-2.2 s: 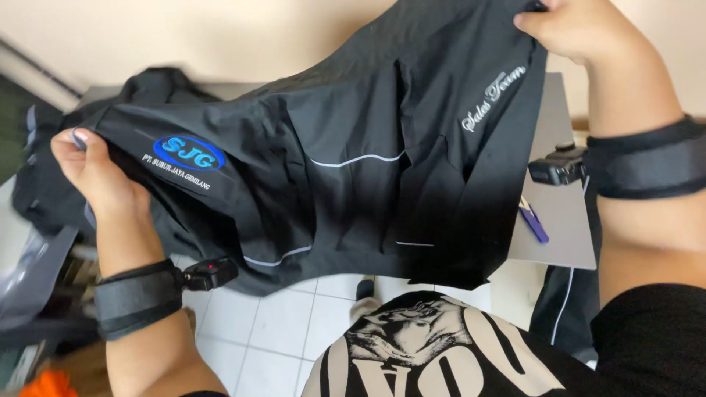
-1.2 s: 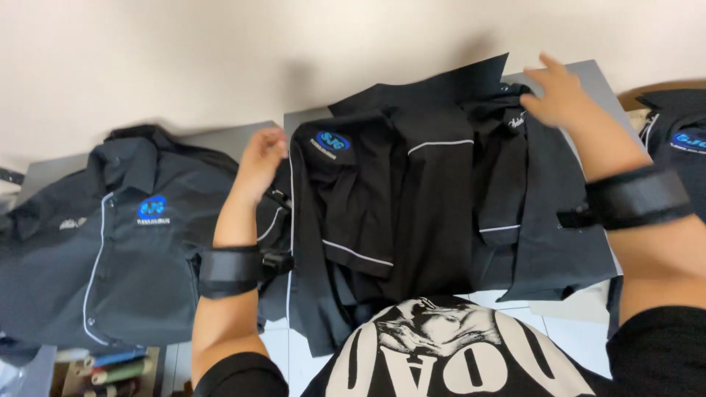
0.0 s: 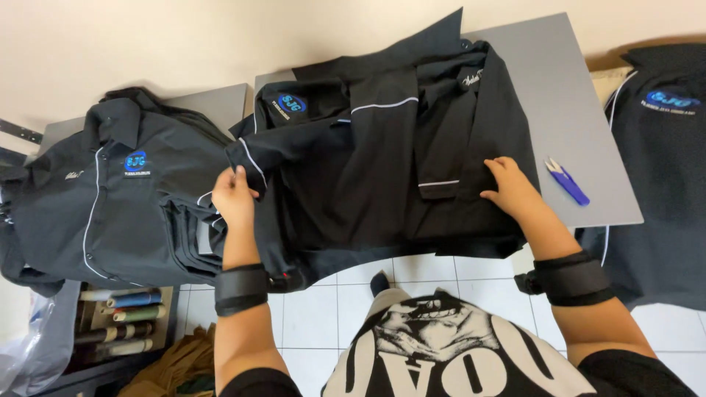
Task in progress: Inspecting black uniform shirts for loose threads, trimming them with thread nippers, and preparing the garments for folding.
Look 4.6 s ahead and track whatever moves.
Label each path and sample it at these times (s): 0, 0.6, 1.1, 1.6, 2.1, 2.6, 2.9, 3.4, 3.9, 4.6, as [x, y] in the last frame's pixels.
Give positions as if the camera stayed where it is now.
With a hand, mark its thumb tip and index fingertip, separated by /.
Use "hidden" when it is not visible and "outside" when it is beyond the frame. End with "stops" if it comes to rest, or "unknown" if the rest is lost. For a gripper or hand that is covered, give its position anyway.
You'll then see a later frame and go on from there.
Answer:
black uniform shirt with white piping: [381, 165] [356, 162] [382, 165] stops
blue thread nippers: [567, 183] [567, 183] [567, 183] [567, 183] [567, 183] [567, 183] [567, 183] [567, 183] [567, 183] [560, 197]
left hand: [242, 169]/[244, 173] [159, 113]/[158, 110] [261, 171]/[247, 168] [256, 221]/[250, 224] [286, 212]/[278, 215] [374, 202]/[369, 200] [439, 220]/[444, 207] [451, 230]/[459, 202] [442, 236]/[452, 200] [438, 228]/[443, 205]
right hand: [483, 196]/[487, 161] [502, 197]/[503, 166] [524, 194]/[526, 163] [527, 185]/[547, 166] [536, 187]/[544, 184] [515, 184]/[520, 173] [501, 194]/[507, 195] [519, 188]/[518, 187] [507, 200]/[509, 202] [542, 208]/[553, 185]

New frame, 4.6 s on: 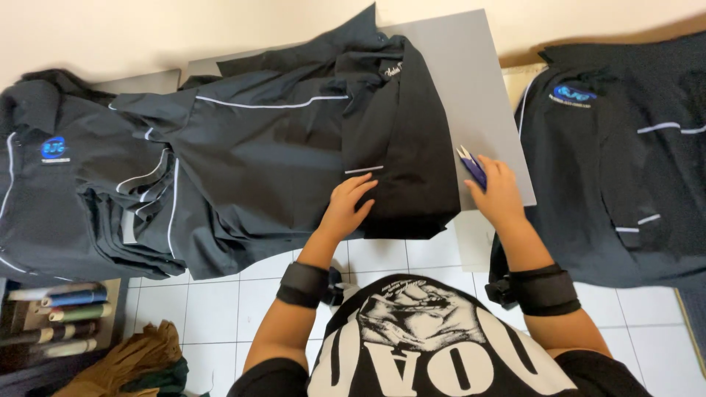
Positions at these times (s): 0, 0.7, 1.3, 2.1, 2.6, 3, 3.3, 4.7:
black uniform shirt with white piping: [298, 149] [302, 154] [303, 150] [313, 155] [336, 154] [336, 154] [346, 152] [334, 172]
blue thread nippers: [472, 168] [489, 155] [414, 174] [536, 142] [586, 187] [512, 199] [519, 175] [419, 51]
left hand: [372, 205]/[375, 182] [227, 252]/[203, 243] [181, 249]/[173, 247] [140, 245]/[138, 244] [143, 244]/[129, 239] [205, 212]/[200, 210] [242, 211]/[234, 207] [186, 96]/[186, 92]
right hand: [467, 183]/[477, 161] [487, 160]/[506, 152] [422, 186]/[443, 177] [544, 146]/[553, 139] [584, 189]/[586, 191] [501, 193]/[529, 193] [513, 172]/[533, 166] [420, 62]/[436, 51]

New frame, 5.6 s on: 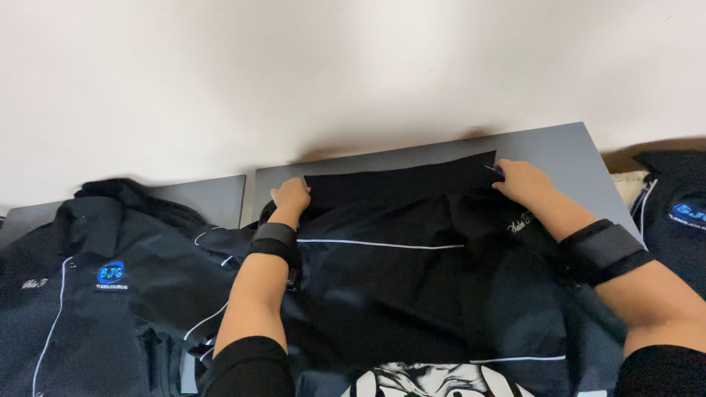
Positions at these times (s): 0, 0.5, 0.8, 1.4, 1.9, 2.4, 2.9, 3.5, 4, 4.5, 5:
black uniform shirt with white piping: [408, 276] [415, 277] [414, 274] [417, 272] [412, 261] [414, 274] [415, 274] [444, 280] stops
blue thread nippers: [499, 171] [495, 175] [497, 180] [484, 160] [352, 173] [337, 173] [335, 174] [420, 172] [584, 198] [592, 198] [590, 206]
left hand: [308, 191]/[301, 191] [318, 187]/[312, 185] [313, 187]/[308, 186] [310, 164]/[309, 164] [322, 161]/[319, 160] [317, 162]/[317, 161] [317, 160]/[317, 159] [313, 244]/[307, 249] [290, 353]/[309, 333] [320, 356]/[320, 331] [332, 354]/[328, 328]
right hand: [495, 185]/[497, 167] [490, 186]/[495, 169] [492, 192]/[496, 172] [477, 176]/[494, 164] [355, 182]/[354, 171] [343, 176]/[343, 171] [339, 177]/[338, 174] [417, 172]/[416, 170] [573, 202]/[590, 193] [585, 204]/[600, 196] [539, 165]/[547, 169]

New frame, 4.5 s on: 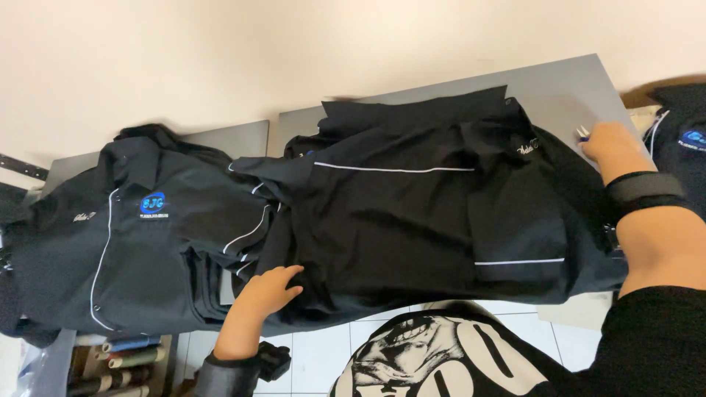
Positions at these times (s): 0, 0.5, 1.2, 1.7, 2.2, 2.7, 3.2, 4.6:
black uniform shirt with white piping: [419, 210] [419, 210] [410, 218] [396, 224] [368, 233] [363, 247] [349, 254] [370, 229]
blue thread nippers: [586, 138] [582, 145] [573, 160] stops
left hand: [299, 289]/[299, 267] [308, 286]/[306, 263] [361, 269]/[361, 255] [406, 304]/[407, 292] [432, 315]/[435, 309] [485, 325]/[492, 295] [498, 333]/[488, 303] [366, 312]/[352, 301]
right hand: [579, 145]/[595, 137] [533, 106]/[543, 111] [456, 234]/[447, 203] [570, 298]/[589, 265] [561, 281]/[563, 275] [462, 229]/[457, 226] [401, 231]/[388, 232] [430, 101]/[428, 100]

